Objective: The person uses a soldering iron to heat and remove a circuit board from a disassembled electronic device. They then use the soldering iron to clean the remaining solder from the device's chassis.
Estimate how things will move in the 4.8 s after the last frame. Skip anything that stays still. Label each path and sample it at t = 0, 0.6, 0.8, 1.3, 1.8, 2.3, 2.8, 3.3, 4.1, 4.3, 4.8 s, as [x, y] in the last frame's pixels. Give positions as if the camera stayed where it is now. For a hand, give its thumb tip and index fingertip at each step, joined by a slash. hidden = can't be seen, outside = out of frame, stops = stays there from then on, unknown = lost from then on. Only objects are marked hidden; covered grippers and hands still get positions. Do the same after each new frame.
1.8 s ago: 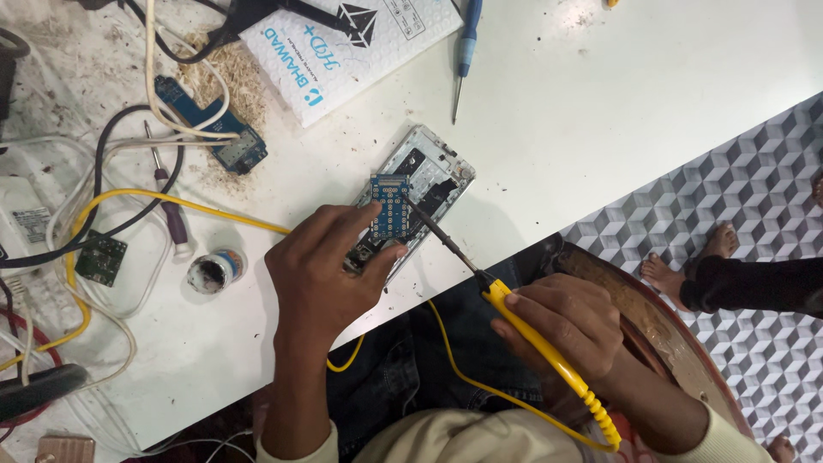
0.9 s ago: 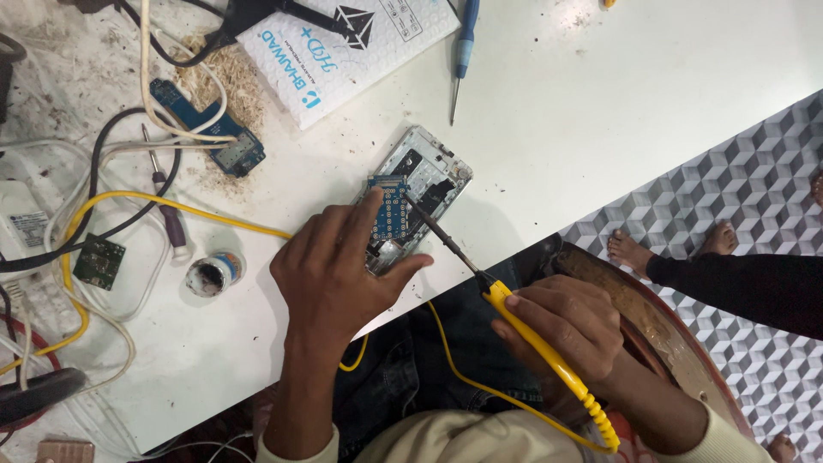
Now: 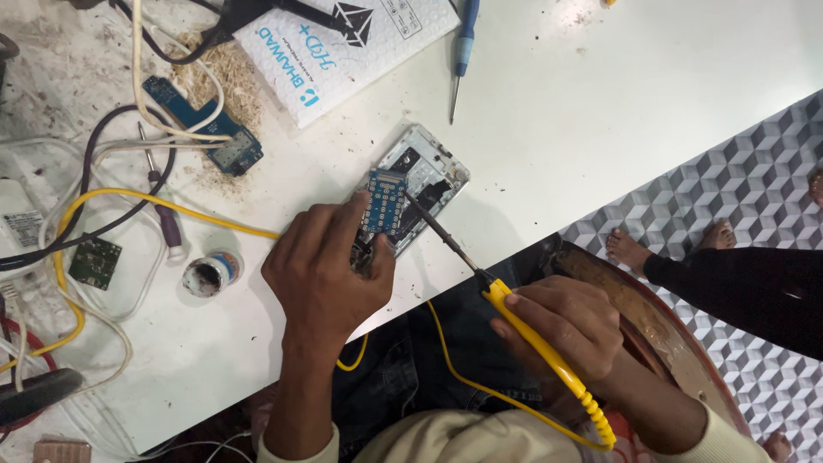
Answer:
left hand: [382, 233]/[363, 190] [387, 231]/[363, 192] [379, 231]/[365, 196] [366, 228]/[365, 192] [363, 228]/[367, 188] [369, 227]/[360, 184] [365, 222]/[357, 196] [365, 221]/[360, 195] [351, 218]/[354, 203] [361, 237]/[369, 207] [383, 223]/[369, 194]
right hand: [492, 313]/[512, 297] [491, 316]/[509, 300] [492, 318]/[510, 302] [492, 320]/[511, 305] [495, 321]/[514, 303] [496, 322]/[512, 306] [495, 329]/[515, 310] [493, 331]/[512, 310] [506, 336]/[526, 317] [505, 331]/[525, 312] [505, 316]/[514, 302]

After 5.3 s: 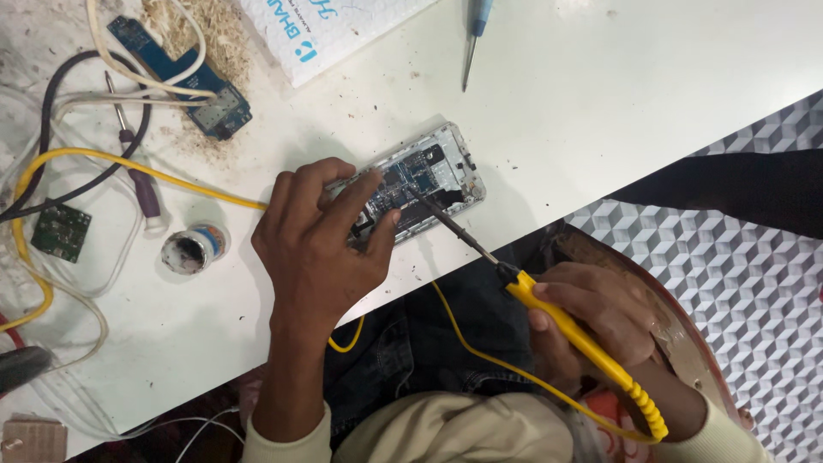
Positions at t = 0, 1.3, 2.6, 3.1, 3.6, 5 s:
yellow soldering iron: [534, 296] [555, 253] [557, 240] [556, 237] [545, 263] [482, 331]
left hand: [392, 211]/[379, 173] [382, 219]/[381, 174] [380, 213]/[374, 171] [368, 218]/[374, 170] [368, 215]/[374, 173] [344, 211]/[361, 196]
right hand: [538, 297]/[546, 285] [568, 237]/[565, 256] [569, 225]/[560, 245] [571, 219]/[557, 232] [560, 249]/[549, 254] [477, 330]/[496, 337]

